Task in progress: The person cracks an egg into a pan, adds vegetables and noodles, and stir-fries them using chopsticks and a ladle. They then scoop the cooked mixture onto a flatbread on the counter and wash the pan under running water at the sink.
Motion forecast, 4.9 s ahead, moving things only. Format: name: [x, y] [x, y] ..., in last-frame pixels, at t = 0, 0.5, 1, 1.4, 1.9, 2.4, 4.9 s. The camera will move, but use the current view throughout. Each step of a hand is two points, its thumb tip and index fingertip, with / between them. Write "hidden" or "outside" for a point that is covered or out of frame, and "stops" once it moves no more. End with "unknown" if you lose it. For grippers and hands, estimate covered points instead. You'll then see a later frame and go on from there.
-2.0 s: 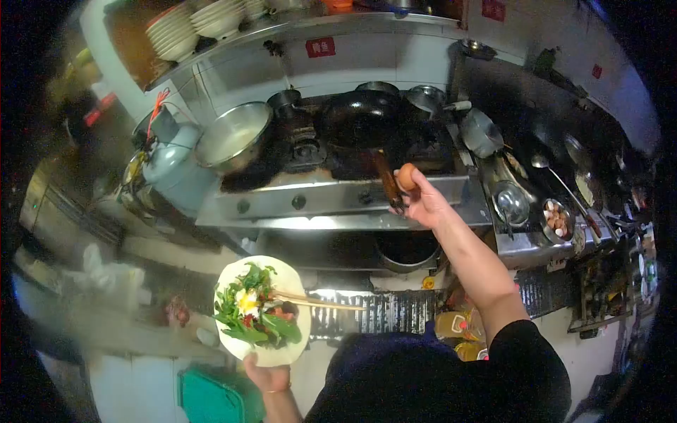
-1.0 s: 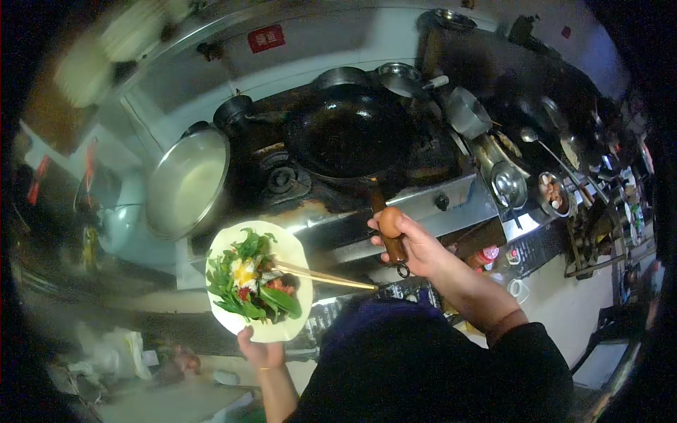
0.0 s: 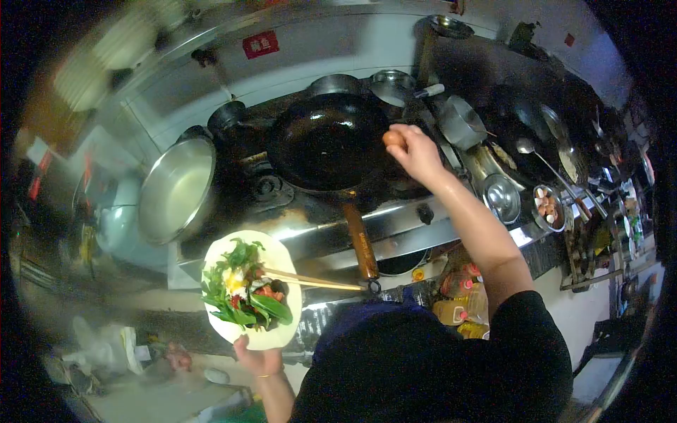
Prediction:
cream plate: [252, 290] [251, 290] [249, 290] [249, 289] [254, 291] [287, 315] hidden
brown egg: [394, 139] [382, 110] [386, 106] [348, 118] [333, 107] [515, 214] hidden
wooden chopsticks: [311, 281] [308, 278] [307, 275] [307, 279] [310, 285] [335, 306] hidden
leafy greens and chopped vegetables: [245, 287] [244, 286] [243, 287] [243, 287] [247, 289] [277, 315] hidden
left hand: [243, 338]/[244, 309] [243, 337]/[245, 308] [247, 336]/[248, 307] [244, 336]/[244, 309] [245, 341]/[248, 313] [275, 379]/[275, 348] unknown
right hand: [391, 148]/[394, 127] [380, 116]/[385, 97] [383, 113]/[387, 95] [342, 124]/[351, 114] [327, 114]/[340, 117] [515, 203]/[509, 202] unknown

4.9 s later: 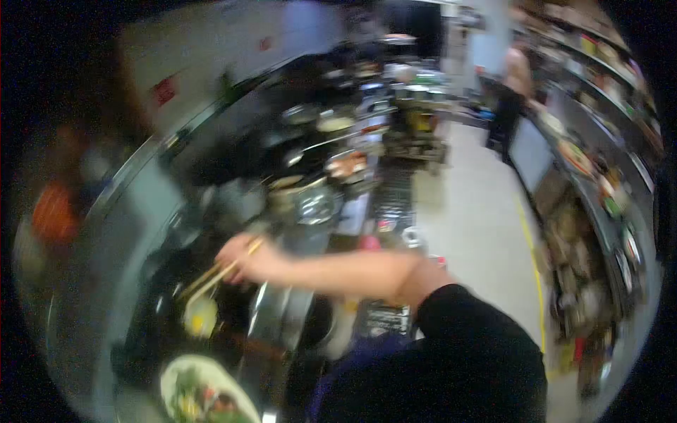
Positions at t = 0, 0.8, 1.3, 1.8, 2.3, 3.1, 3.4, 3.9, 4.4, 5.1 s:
cream plate: hidden [217, 414] [215, 414] [214, 412] [214, 411] [212, 410] [215, 412] [213, 413] [188, 369] [167, 357]
wooden chopsticks: hidden [192, 264] [184, 270] [194, 274] [185, 264] [183, 274] [186, 311] [192, 284] [210, 378] [203, 321]
leafy greens and chopped vegetables: hidden [239, 415] [241, 419] [243, 422] outside [237, 422] [234, 419] [227, 410] [196, 367] [180, 335]

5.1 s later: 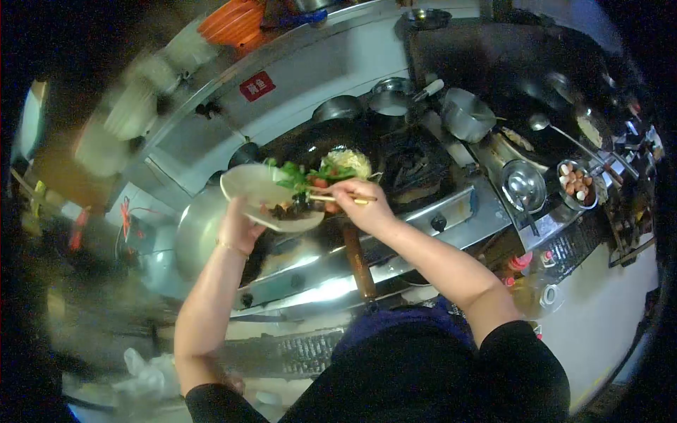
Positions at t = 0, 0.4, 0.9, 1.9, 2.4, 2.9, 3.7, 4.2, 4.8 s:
cream plate: [272, 198] [278, 182] [269, 175] [528, 187] [521, 175] stops
black wok with wooden handle: [328, 161] [328, 161] [328, 161] [328, 161] [328, 161] [336, 171] stops
wooden chopsticks: [336, 197] [333, 208] [357, 188] [603, 282] [579, 233] [369, 151] [352, 164] [368, 152] [370, 132]
leafy greens and chopped vegetables: [311, 178] [335, 173] [335, 173] [335, 173] [335, 173] [338, 175] [340, 171] [341, 177] [344, 170]
left hand: [243, 196]/[252, 191] [254, 178]/[254, 177] [258, 179]/[246, 173] [509, 193]/[510, 192] [495, 225]/[498, 225] [333, 254]/[363, 243] [322, 247]/[342, 242] [317, 267]/[339, 257] [311, 331]/[315, 329]
right hand: [336, 195]/[333, 192] [334, 208]/[333, 203] [359, 191]/[358, 186] [609, 289]/[606, 285] [591, 243]/[587, 240] [375, 152]/[368, 147] [349, 164]/[347, 164] [361, 151]/[361, 153] [364, 127]/[368, 129]

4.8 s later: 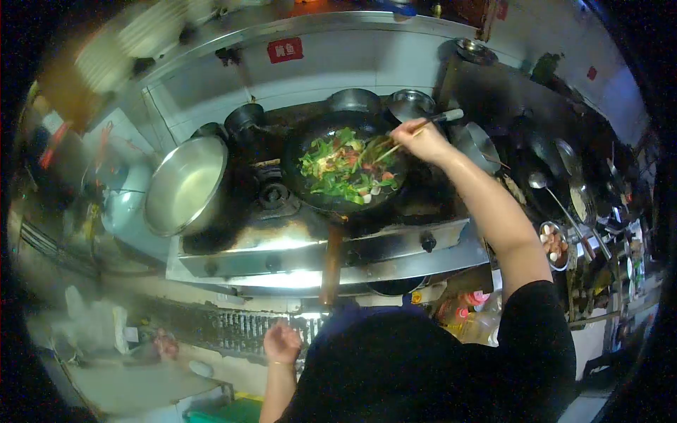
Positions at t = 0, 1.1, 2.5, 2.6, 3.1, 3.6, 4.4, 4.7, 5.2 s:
wooden chopsticks: [396, 143] [374, 154] [352, 158] [357, 169] [350, 156] [369, 143] [359, 157] [391, 149] [333, 165]
leafy greens and chopped vegetables: [345, 167] [342, 176] [334, 177] [335, 177] [338, 176] [351, 170] [340, 176] [347, 174] [324, 176]
left hand: [275, 325]/[280, 323] [284, 364]/[288, 362] [287, 365]/[292, 363] [289, 364]/[292, 363] [296, 365]/[296, 363] [288, 357]/[291, 358] [298, 367]/[295, 367] [283, 359]/[288, 359] [287, 362]/[291, 362]
right hand: [393, 136]/[394, 138] [369, 150]/[366, 152] [354, 151]/[350, 155] [359, 158]/[356, 162] [348, 149]/[346, 152] [373, 133]/[373, 136] [360, 149]/[357, 152] [389, 138]/[388, 144] [334, 150]/[330, 155]

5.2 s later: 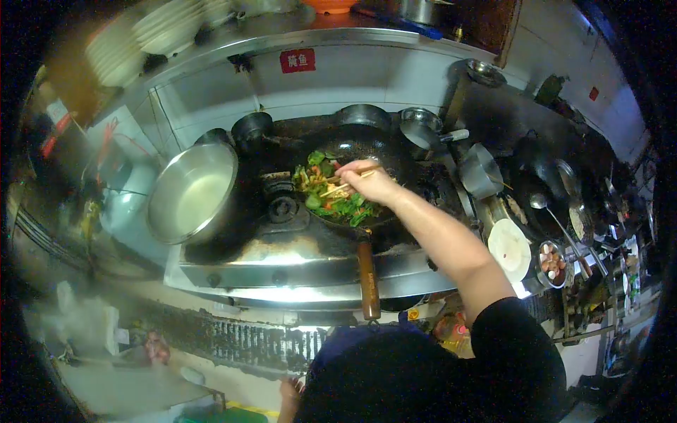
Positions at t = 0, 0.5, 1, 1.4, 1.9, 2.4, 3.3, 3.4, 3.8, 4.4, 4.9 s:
wooden chopsticks: [349, 182] [369, 168] [403, 204] [393, 164] [392, 186] [410, 175] [361, 159] [378, 148] [377, 209] [419, 190] [378, 163]
leafy greens and chopped vegetables: [333, 191] [346, 192] [352, 192] [354, 186] [351, 191] [359, 193] [357, 198] [358, 196] [355, 199] [356, 195] [352, 189]
left hand: [286, 376]/[291, 375] [306, 302]/[313, 298] [360, 296]/[359, 276] [326, 297]/[334, 283] [304, 292]/[323, 285] [283, 351]/[289, 354] [300, 386]/[299, 386] [298, 389]/[299, 389] [289, 375]/[292, 376] stops
right hand: [350, 168]/[346, 172] [363, 165]/[361, 165] [396, 205]/[391, 204] [390, 167]/[387, 163] [391, 187]/[386, 185] [405, 174]/[401, 175] [357, 153]/[359, 152] [371, 148]/[372, 148] [375, 206]/[372, 203] [414, 198]/[408, 196] [379, 164]/[377, 160]

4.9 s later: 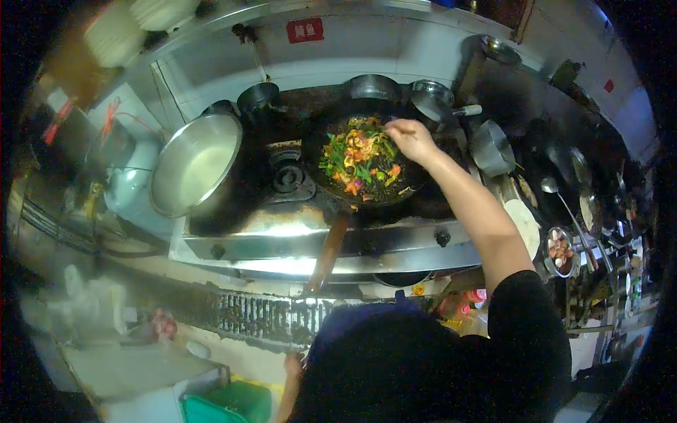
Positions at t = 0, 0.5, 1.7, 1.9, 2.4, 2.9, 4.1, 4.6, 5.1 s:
cream plate: [523, 227] [523, 227] [523, 227] [523, 227] [523, 227] [523, 227] [523, 227] [523, 227] [561, 240]
wooden chopsticks: [387, 132] [369, 153] [405, 157] [374, 187] [400, 144] [416, 128] [533, 226] [562, 283] [557, 290]
left hand: [296, 350]/[299, 351] [295, 352]/[296, 354] [305, 358]/[301, 356] [306, 362]/[302, 359] [296, 351]/[301, 353] [291, 346]/[296, 349] [312, 305]/[313, 311] [455, 288]/[452, 289] [514, 244]/[509, 240]
right hand: [389, 133]/[386, 129] [370, 147]/[367, 149] [392, 164]/[384, 162] [373, 186]/[363, 181] [400, 147]/[394, 144] [409, 126]/[408, 130] [546, 234]/[540, 230] [569, 287]/[565, 285] [557, 298]/[558, 295]

